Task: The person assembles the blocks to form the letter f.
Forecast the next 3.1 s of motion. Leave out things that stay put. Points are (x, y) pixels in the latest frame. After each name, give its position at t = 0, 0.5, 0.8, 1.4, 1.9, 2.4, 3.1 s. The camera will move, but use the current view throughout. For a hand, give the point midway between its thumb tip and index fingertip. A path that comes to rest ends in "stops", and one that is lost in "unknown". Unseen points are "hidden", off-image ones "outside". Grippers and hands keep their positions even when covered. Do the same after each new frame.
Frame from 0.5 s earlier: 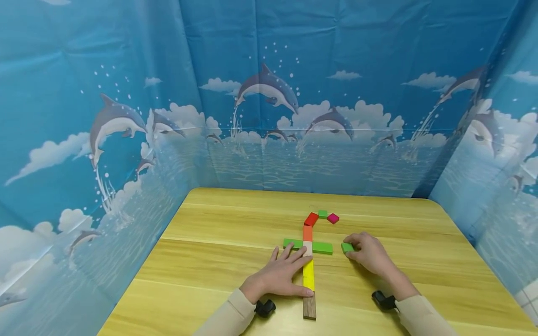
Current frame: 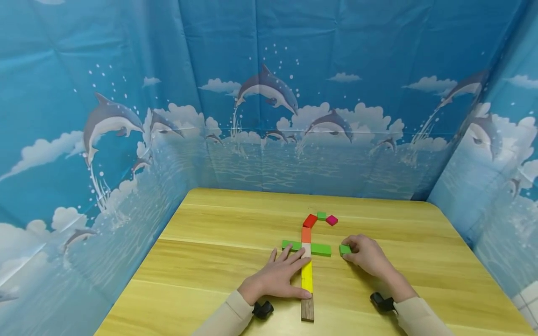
small green square block: (345, 250) (344, 245) (344, 242) (343, 237) (341, 233) (338, 231) (337, 230)
right hand: (351, 250) (350, 245) (350, 242) (349, 237) (346, 233) stops

